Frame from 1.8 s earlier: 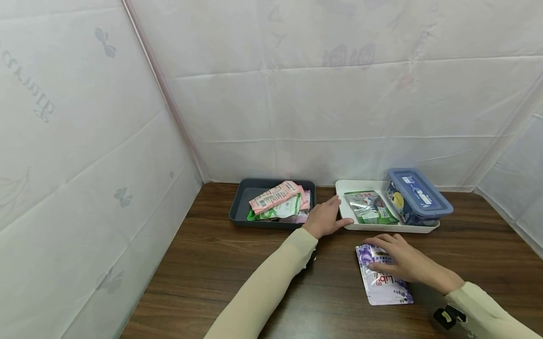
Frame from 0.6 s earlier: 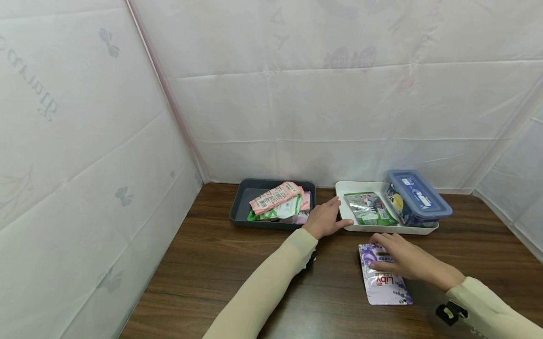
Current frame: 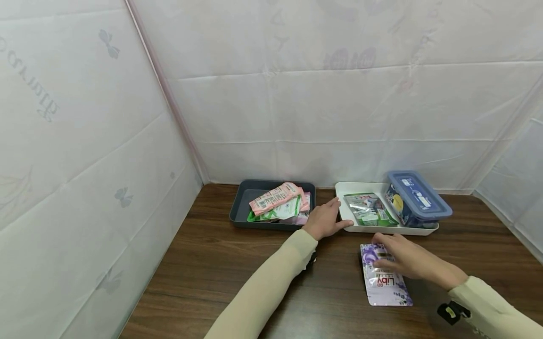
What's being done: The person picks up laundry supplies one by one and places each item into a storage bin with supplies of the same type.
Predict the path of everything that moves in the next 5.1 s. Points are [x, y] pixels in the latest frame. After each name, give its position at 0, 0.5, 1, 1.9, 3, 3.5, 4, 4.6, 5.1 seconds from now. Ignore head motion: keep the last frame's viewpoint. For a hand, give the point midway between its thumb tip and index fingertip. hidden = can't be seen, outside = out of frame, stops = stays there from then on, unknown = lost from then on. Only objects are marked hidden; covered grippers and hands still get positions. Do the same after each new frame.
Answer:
purple Liby detergent pouch: [386, 276] [386, 274] [386, 273] [388, 266] [388, 248] [388, 232] [385, 223] [382, 212] [378, 203]
right hand: [366, 256] [370, 253] [371, 252] [375, 244] [377, 224] [378, 211] [376, 204] [374, 194] [371, 186]

